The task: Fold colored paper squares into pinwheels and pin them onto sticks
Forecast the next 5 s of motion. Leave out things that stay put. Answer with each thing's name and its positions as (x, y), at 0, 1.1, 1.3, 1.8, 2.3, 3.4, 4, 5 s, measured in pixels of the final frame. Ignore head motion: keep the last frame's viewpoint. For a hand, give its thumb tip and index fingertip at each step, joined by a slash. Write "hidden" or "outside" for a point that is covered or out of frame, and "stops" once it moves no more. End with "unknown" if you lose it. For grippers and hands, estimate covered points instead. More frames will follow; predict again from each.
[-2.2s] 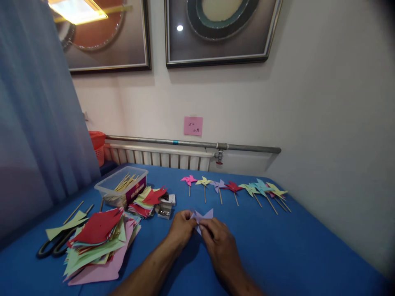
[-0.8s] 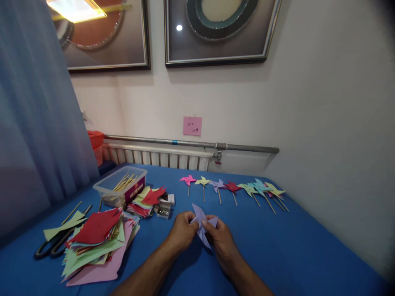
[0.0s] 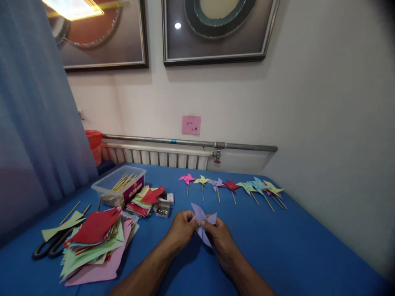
left hand: (202, 220)/(196, 224) (199, 220)/(196, 219) (200, 220)/(197, 219) (204, 219)/(200, 220) (164, 207)/(165, 209) (162, 213)/(163, 216) (162, 208)/(162, 208) (164, 216)/(168, 217)

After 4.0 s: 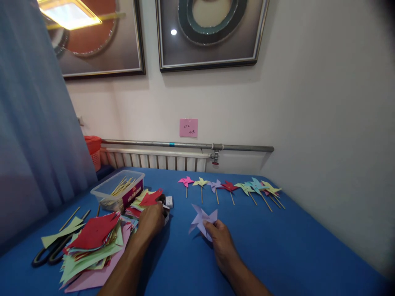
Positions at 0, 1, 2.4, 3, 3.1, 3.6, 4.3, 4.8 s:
metal thumbtack: hidden hidden (170, 214) (182, 231) (187, 236) hidden hidden hidden
small open box of thumbtacks: (166, 211) (168, 215) (166, 220) (163, 218) stops
left hand: (161, 211)/(162, 211) (163, 219)/(167, 220) (167, 211)/(169, 211) (184, 231)/(189, 235) (178, 227)/(185, 231) (182, 236)/(188, 240) (186, 227)/(187, 233) (187, 228)/(188, 232)

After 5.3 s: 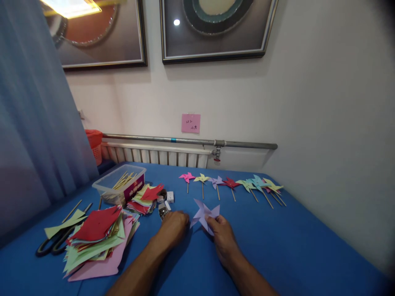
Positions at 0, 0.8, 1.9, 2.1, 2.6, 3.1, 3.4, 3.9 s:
left hand: (184, 223)/(186, 226) (196, 215)/(199, 217) (198, 217)/(199, 221) (197, 216)/(199, 220) (197, 216)/(198, 220) (197, 217)/(198, 219) (199, 211)/(195, 209) (202, 218)/(195, 219)

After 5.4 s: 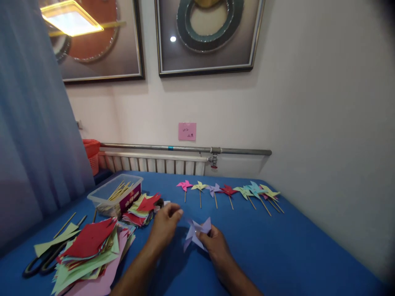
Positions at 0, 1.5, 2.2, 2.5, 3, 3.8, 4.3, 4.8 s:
wooden stick: hidden hidden (183, 215) (186, 218) (187, 229) (190, 233) stops

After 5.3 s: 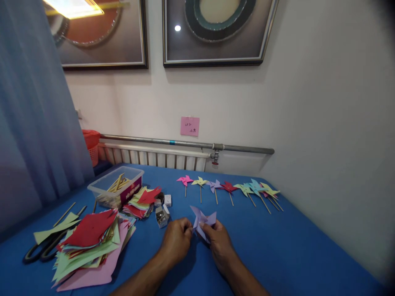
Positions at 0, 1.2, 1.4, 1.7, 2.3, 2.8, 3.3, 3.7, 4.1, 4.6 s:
purple paper pinwheel: (202, 221) (203, 222) (203, 222) (204, 222) (192, 202) (191, 200) (192, 199) (191, 199) (190, 200) (188, 201)
left hand: (188, 229)/(192, 235) (190, 228)/(193, 234) (190, 229)/(193, 235) (190, 231)/(193, 236) (194, 220)/(187, 226) (195, 219)/(189, 225) (186, 210)/(183, 217) (190, 217)/(185, 224) (181, 210)/(177, 218) (170, 199)/(169, 203)
right hand: (199, 220)/(199, 218) (200, 220)/(200, 218) (200, 220)/(200, 218) (201, 218)/(202, 216) (202, 215)/(203, 221) (187, 233)/(190, 239) (189, 236)/(190, 239) stops

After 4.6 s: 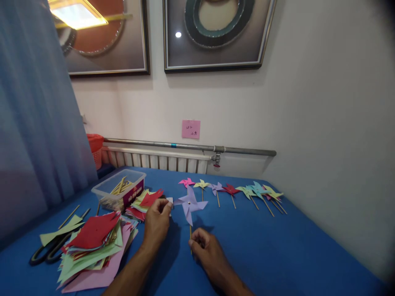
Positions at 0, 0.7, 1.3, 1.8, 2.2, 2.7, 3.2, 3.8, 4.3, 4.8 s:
purple paper pinwheel: (189, 204) (192, 203) (186, 205) (192, 201) (191, 201) (188, 204) (195, 198) (189, 204) (187, 203) (199, 199)
wooden stick: (191, 232) (192, 229) (189, 233) (193, 228) (192, 227) (190, 231) (194, 227) (191, 231) (189, 228) (197, 221)
metal thumbtack: (189, 204) (192, 202) (186, 205) (192, 200) (191, 200) (188, 204) (195, 198) (189, 204) (187, 203) (199, 199)
left hand: (172, 202)/(171, 206) (187, 216)/(182, 225) (173, 203)/(172, 205) (193, 217)/(188, 225) (188, 213)/(183, 222) (176, 204)/(173, 211) (191, 219)/(188, 224) (190, 218)/(184, 225) (180, 207)/(176, 214) (196, 223)/(192, 230)
right hand: (190, 240)/(192, 244) (191, 239)/(193, 243) (190, 242)/(192, 246) (192, 238)/(194, 242) (191, 238)/(192, 241) (190, 242)/(191, 247) (194, 234)/(196, 240) (192, 241)/(193, 245) (191, 241)/(192, 245) (194, 230)/(197, 239)

